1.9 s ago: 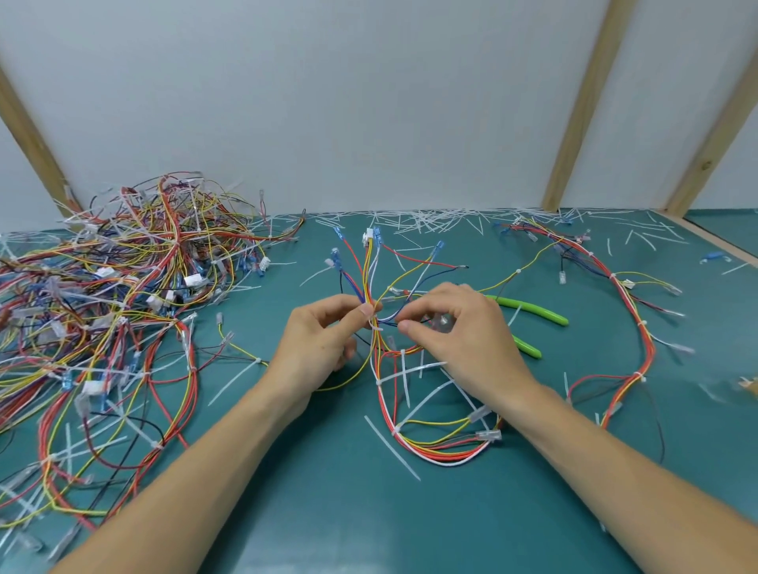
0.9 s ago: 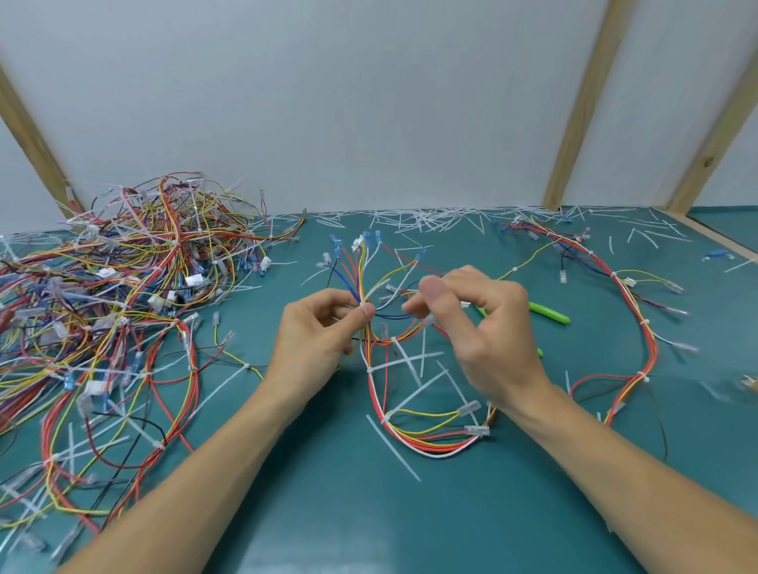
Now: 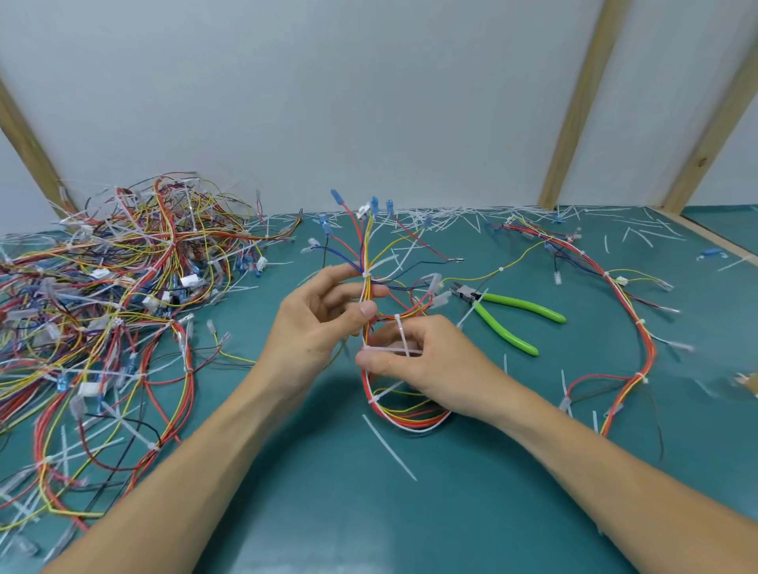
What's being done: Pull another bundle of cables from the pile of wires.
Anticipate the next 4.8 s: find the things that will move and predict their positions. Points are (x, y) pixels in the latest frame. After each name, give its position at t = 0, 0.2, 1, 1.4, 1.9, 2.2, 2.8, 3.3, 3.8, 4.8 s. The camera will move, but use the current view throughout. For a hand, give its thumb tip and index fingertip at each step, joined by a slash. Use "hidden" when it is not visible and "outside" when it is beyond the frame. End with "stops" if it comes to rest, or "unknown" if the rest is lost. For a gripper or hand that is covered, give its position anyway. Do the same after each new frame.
multicolored cable bundle with white ties: (368, 373) (374, 370) (392, 337) (393, 324) (358, 275) (363, 274) (364, 272) (367, 272) (366, 271) (341, 260)
left hand: (373, 308)/(368, 273) (374, 307)/(371, 278) (381, 305)/(380, 338) (399, 330)/(405, 338) (353, 292)/(366, 287) (364, 304)/(370, 282) (367, 311)/(371, 278) (362, 296)/(373, 294) (382, 319)/(390, 322) (351, 287)/(366, 291)
right hand: (358, 358)/(364, 360) (363, 361)/(377, 378) (391, 308)/(387, 323) (393, 300)/(386, 303) (400, 311)/(401, 293) (390, 320)/(390, 315) (370, 340)/(389, 355) (378, 338)/(389, 349) (382, 325)/(392, 336) (395, 332)/(385, 314)

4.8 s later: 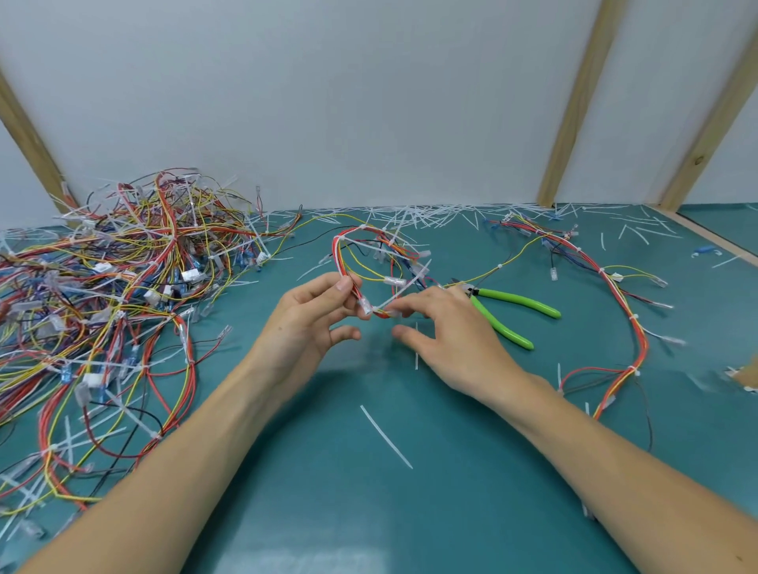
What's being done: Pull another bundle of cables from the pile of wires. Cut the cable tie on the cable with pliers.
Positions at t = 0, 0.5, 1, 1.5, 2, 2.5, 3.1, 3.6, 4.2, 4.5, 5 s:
multicolored cable bundle with white ties: (340, 254) (399, 227) (461, 221) (462, 227) (492, 231) (460, 264) (430, 253) (401, 262) (356, 231) (358, 231) (343, 224)
green-handled cutting pliers: (488, 302) (488, 302) (488, 302) (488, 302) (488, 302) (488, 302) (488, 302) (488, 302) (481, 300) (479, 295) (481, 241)
left hand: (350, 280)/(364, 284) (383, 325)/(394, 307) (387, 314)/(384, 329) (390, 315)/(391, 323) (385, 315)/(387, 332) (375, 296)/(384, 318) (362, 275)/(387, 298) (368, 294)/(374, 311) (319, 276)/(329, 289) (319, 274)/(329, 289) (295, 267)/(302, 282)
right hand: (393, 325)/(383, 308) (395, 292)/(389, 309) (438, 255)/(422, 270) (396, 287)/(390, 305) (457, 250)/(441, 271) (421, 271)/(414, 279) (385, 303)/(392, 336) (376, 312)/(388, 348) (478, 316)/(501, 308) (485, 293)/(504, 314) (491, 225)/(491, 244)

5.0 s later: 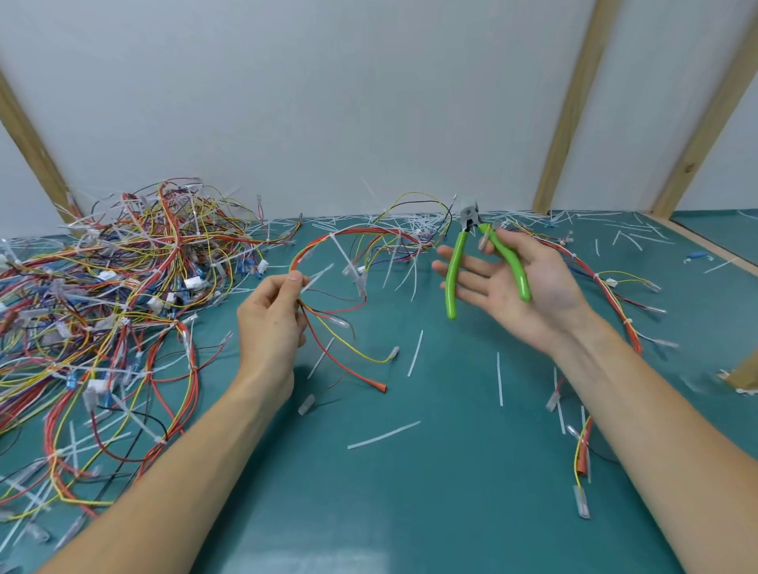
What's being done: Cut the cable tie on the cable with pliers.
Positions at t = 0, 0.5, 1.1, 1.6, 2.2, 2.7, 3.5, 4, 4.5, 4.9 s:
multicolored cable bundle with white ties: (343, 232) (314, 214) (364, 237) (388, 281) (392, 303) (395, 304) (411, 274) (396, 305) (391, 311) (406, 304)
green-handled cutting pliers: (477, 249) (523, 274) (419, 301) (410, 283) (412, 288) (432, 274) (464, 268) (440, 286) (425, 289) (439, 271)
left hand: (296, 275)/(303, 289) (266, 264)/(275, 280) (321, 275)/(332, 288) (373, 290)/(380, 307) (370, 297)/(373, 295) (382, 311)/(387, 304) (282, 258)/(327, 276) (397, 315)/(389, 295) (380, 305)/(379, 326) (335, 278)/(352, 309)
right hand: (487, 233)/(487, 251) (520, 289)/(527, 273) (406, 277)/(382, 309) (381, 307)/(397, 314) (386, 315)/(393, 302) (398, 304)/(418, 300) (425, 286)/(436, 284) (401, 312)/(415, 304) (393, 313)/(402, 310) (429, 262)/(432, 290)

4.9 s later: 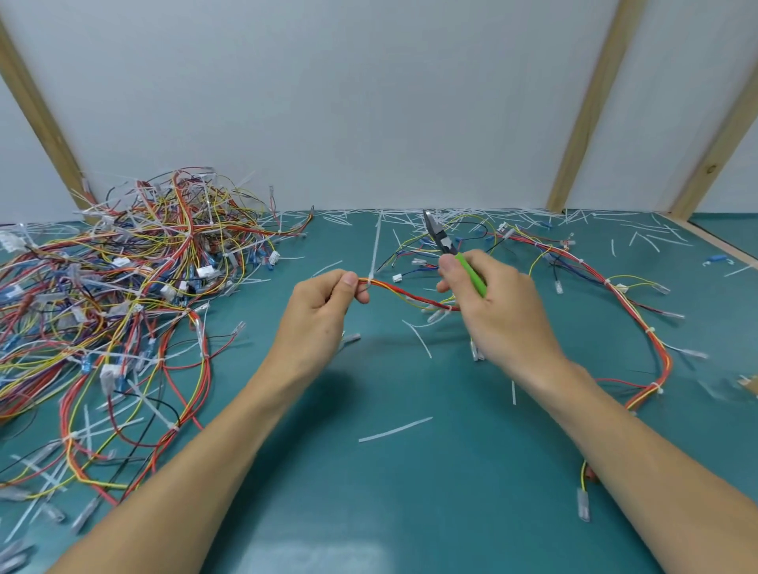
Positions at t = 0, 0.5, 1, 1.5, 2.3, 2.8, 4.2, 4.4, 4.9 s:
multicolored cable bundle with white ties: (420, 299) (401, 300) (400, 304) (412, 316) (413, 318) (414, 319) (407, 302) (401, 314) (401, 322)
green-handled cutting pliers: (462, 265) (439, 295) (437, 301) (437, 305) (440, 307) (442, 305) (441, 299) (434, 303) (428, 305)
left hand: (350, 270)/(366, 303) (361, 278)/(373, 309) (365, 283)/(375, 307) (367, 286)/(376, 311) (367, 287)/(375, 312) (367, 287)/(376, 313) (387, 311)/(397, 290) (401, 321)/(397, 308) (403, 309)/(392, 323)
right hand: (446, 257)/(447, 285) (414, 300)/(432, 290) (411, 304)/(429, 300) (417, 290)/(438, 332) (420, 295)/(439, 330) (419, 294)/(444, 331) (408, 318)/(425, 316) (406, 325)/(419, 325) (405, 326)/(415, 325)

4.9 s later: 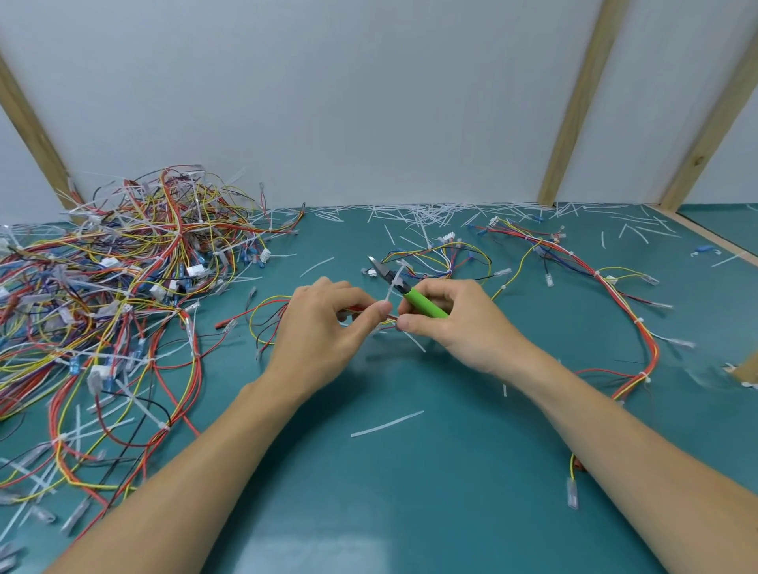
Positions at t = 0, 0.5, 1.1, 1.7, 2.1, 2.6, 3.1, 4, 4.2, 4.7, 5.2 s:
multicolored cable bundle with white ties: (392, 317) (401, 304) (398, 301) (396, 307) (393, 311) (394, 312) (394, 312) (397, 315) (397, 316) (408, 303) (403, 294)
green-handled cutting pliers: (418, 299) (439, 285) (435, 293) (432, 297) (428, 302) (429, 305) (430, 306) (432, 308) (432, 307) (451, 265) (438, 288)
left hand: (393, 304)/(382, 318) (367, 290)/(360, 299) (359, 286)/(353, 300) (362, 290)/(356, 303) (363, 290)/(359, 299) (362, 289)/(358, 297) (362, 289)/(358, 299) (362, 290)/(359, 298) (364, 290)/(359, 298) (355, 283)/(356, 293) (345, 271)/(345, 289)
right hand: (396, 321)/(405, 320) (411, 292)/(434, 295) (410, 301)/(425, 289) (407, 304)/(422, 293) (405, 308)/(425, 311) (405, 309)/(425, 319) (403, 306)/(427, 320) (404, 296)/(430, 319) (404, 296)/(432, 318) (429, 256)/(444, 290) (430, 309)/(430, 295)

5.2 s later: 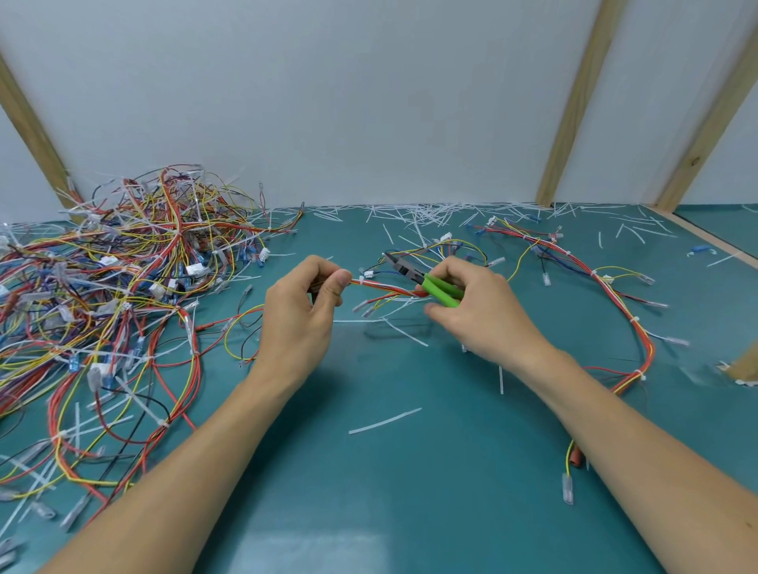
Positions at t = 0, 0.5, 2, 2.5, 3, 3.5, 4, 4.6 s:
multicolored cable bundle with white ties: (400, 292) (410, 304) (399, 290) (393, 293) (395, 300) (394, 303) (393, 300) (379, 306)
green-handled cutting pliers: (436, 286) (453, 275) (438, 276) (431, 286) (432, 292) (439, 278) (439, 281) (436, 300)
left hand: (343, 270)/(343, 288) (360, 282)/(355, 299) (397, 308)/(396, 307) (375, 293)/(385, 311) (383, 300)/(395, 297) (401, 305)/(400, 299) (373, 296)/(374, 314) (356, 293)/(363, 327)
right hand: (427, 307)/(427, 294) (433, 290)/(442, 287) (402, 289)/(414, 290) (400, 300)/(411, 302) (405, 312)/(414, 311) (402, 299)/(411, 293) (408, 279)/(432, 292) (410, 316)/(425, 300)

